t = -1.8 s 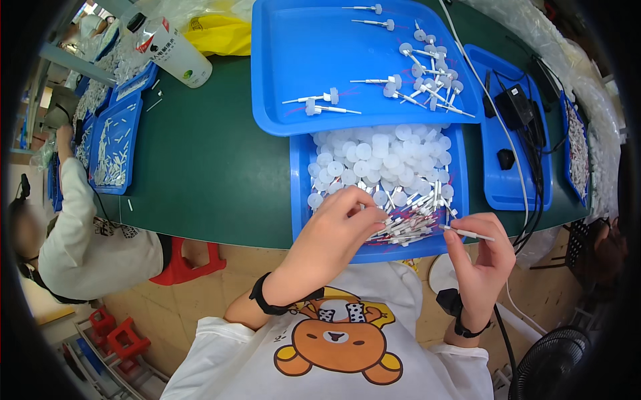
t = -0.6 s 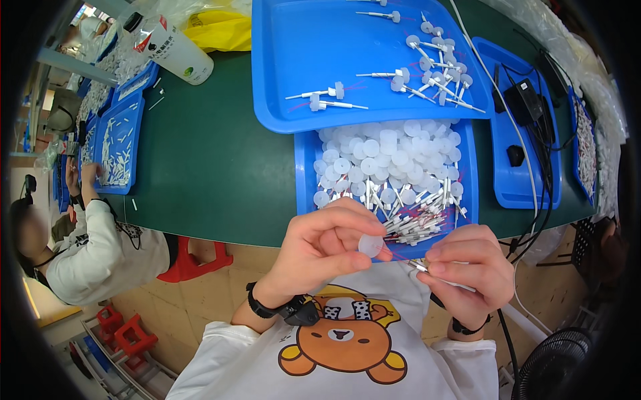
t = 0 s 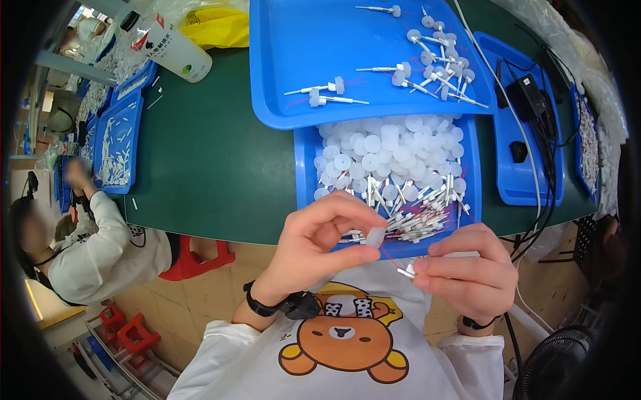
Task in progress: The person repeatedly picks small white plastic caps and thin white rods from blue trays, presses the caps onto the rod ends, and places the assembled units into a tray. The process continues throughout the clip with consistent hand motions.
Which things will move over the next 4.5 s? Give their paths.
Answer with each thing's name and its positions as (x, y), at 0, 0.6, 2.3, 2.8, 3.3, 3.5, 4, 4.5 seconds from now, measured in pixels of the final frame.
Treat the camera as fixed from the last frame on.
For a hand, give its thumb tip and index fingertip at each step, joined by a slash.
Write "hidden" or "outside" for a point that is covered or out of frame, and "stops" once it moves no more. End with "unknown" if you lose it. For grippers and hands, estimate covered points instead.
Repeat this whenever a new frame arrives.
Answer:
round white plastic cap: (376, 237) (385, 266) hidden hidden hidden hidden hidden hidden
left hand: (372, 263)/(379, 222) (382, 286)/(392, 250) (355, 231)/(360, 203) (354, 225)/(358, 205) (352, 216)/(354, 201) (350, 216)/(353, 202) (345, 212)/(352, 187) (336, 196)/(336, 182)
right hand: (421, 288)/(417, 274) (411, 276)/(420, 257) (453, 140)/(455, 109) unknown

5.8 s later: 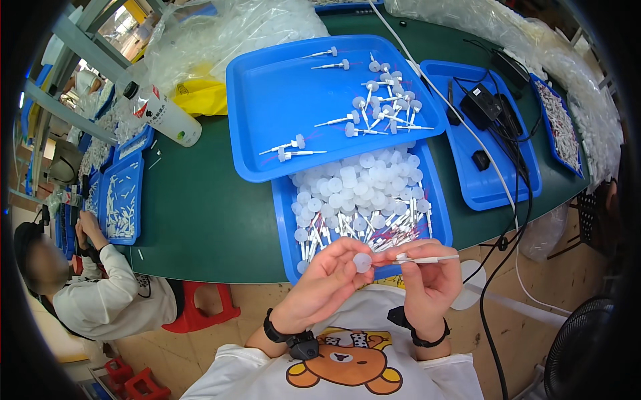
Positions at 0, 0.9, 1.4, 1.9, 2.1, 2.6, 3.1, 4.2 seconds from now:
thin white rod with red wires: (426, 260) (390, 273) (387, 277) (366, 269) (365, 276) (357, 286) (358, 264) hidden
round white plastic cap: (362, 262) (357, 260) (354, 267) (345, 266) (343, 271) (342, 283) (345, 260) hidden
left hand: (343, 261)/(366, 250) (352, 271)/(355, 247) (354, 284)/(351, 259) (348, 284)/(343, 258) (346, 289)/(342, 263) (342, 297)/(337, 280) (335, 274)/(324, 247) (324, 254)/(323, 247)
right hand: (395, 266)/(407, 253) (366, 272)/(373, 257) (363, 280)/(368, 262) (368, 278)/(372, 259) (367, 284)/(381, 273) (363, 289)/(370, 301) (371, 263)/(370, 279) unknown

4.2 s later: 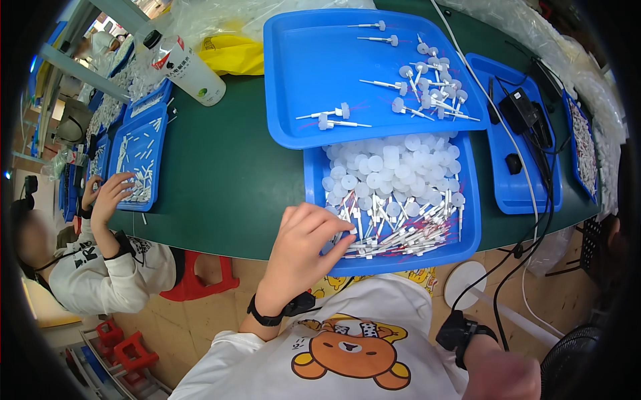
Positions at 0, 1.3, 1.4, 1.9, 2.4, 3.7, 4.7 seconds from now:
thin white rod with red wires: hidden (426, 275) (429, 272) (453, 260) (445, 275) (392, 263) (393, 281)
round white plastic cap: hidden hidden hidden (358, 230) (378, 250) (379, 257) (378, 278)
left hand: (348, 237)/(348, 230) (337, 205)/(333, 186) (337, 204)/(334, 186) (358, 243)/(362, 214) (369, 260)/(383, 235) (372, 275)/(381, 245) (367, 290)/(379, 264)

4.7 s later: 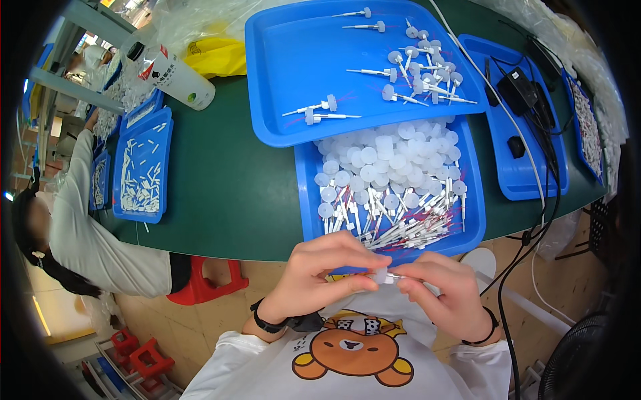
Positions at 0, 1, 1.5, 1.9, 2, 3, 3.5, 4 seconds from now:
left hand: (369, 288)/(381, 261) (345, 228)/(351, 219) (347, 230)/(355, 222) (346, 234)/(354, 225) (345, 235)/(350, 228) (341, 243)/(345, 235) stops
right hand: (397, 289)/(396, 272) (455, 65)/(465, 67) (415, 15)/(416, 11) (418, 41)/(404, 17) (415, 42)/(401, 19) (420, 51)/(400, 26) (411, 9)/(438, 20) (414, 27)/(434, 17)

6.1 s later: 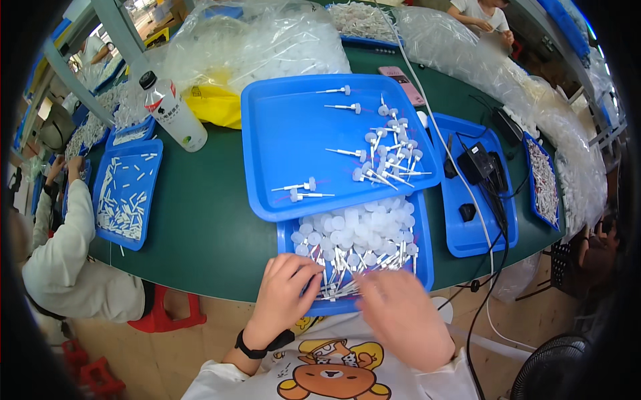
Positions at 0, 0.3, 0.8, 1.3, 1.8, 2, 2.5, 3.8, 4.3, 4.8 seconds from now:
thin white rod with red wires: hidden hidden hidden (414, 257) (428, 273) (436, 271) (428, 274) (390, 279) (396, 286) (397, 282)
round white plastic cap: hidden hidden hidden hidden (346, 261) (352, 266) (354, 268) (360, 279) (359, 286) (361, 291)
left hand: (320, 277)/(324, 271) (324, 276)/(327, 269) (324, 275)/(327, 262) (340, 251)/(346, 234) (349, 275)/(350, 248) (357, 280)/(360, 244) (360, 283)/(364, 246) (365, 297)/(373, 257) (359, 299)/(367, 269) (357, 297)/(367, 278)
right hand: (363, 320)/(358, 299) (407, 264)/(418, 260) (412, 261)/(418, 252) (417, 268)/(417, 258) (404, 277)/(407, 262) (403, 275)/(411, 259) (398, 277)/(406, 263) (372, 287)/(377, 275) (373, 290)/(383, 283) (373, 286)/(374, 286)

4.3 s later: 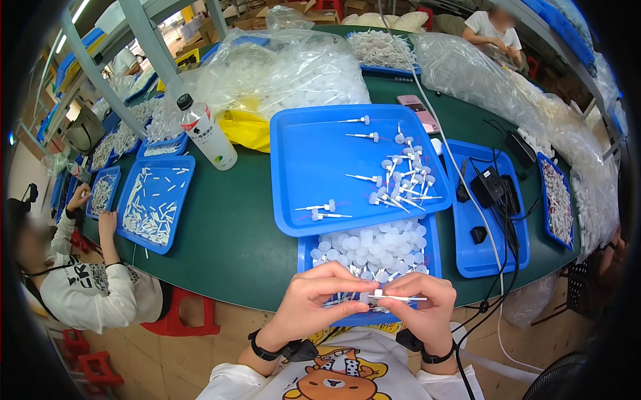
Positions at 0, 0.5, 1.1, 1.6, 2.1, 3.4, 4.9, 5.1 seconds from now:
left hand: (364, 309)/(372, 281) (363, 309)/(373, 290) (320, 380)/(326, 385) unknown
right hand: (378, 302)/(386, 295) (378, 298)/(380, 298) (382, 275)/(389, 248) (378, 319)/(382, 309) (428, 282)/(433, 275) (405, 284)/(407, 275) (415, 308)/(414, 299) (439, 326)/(441, 324)

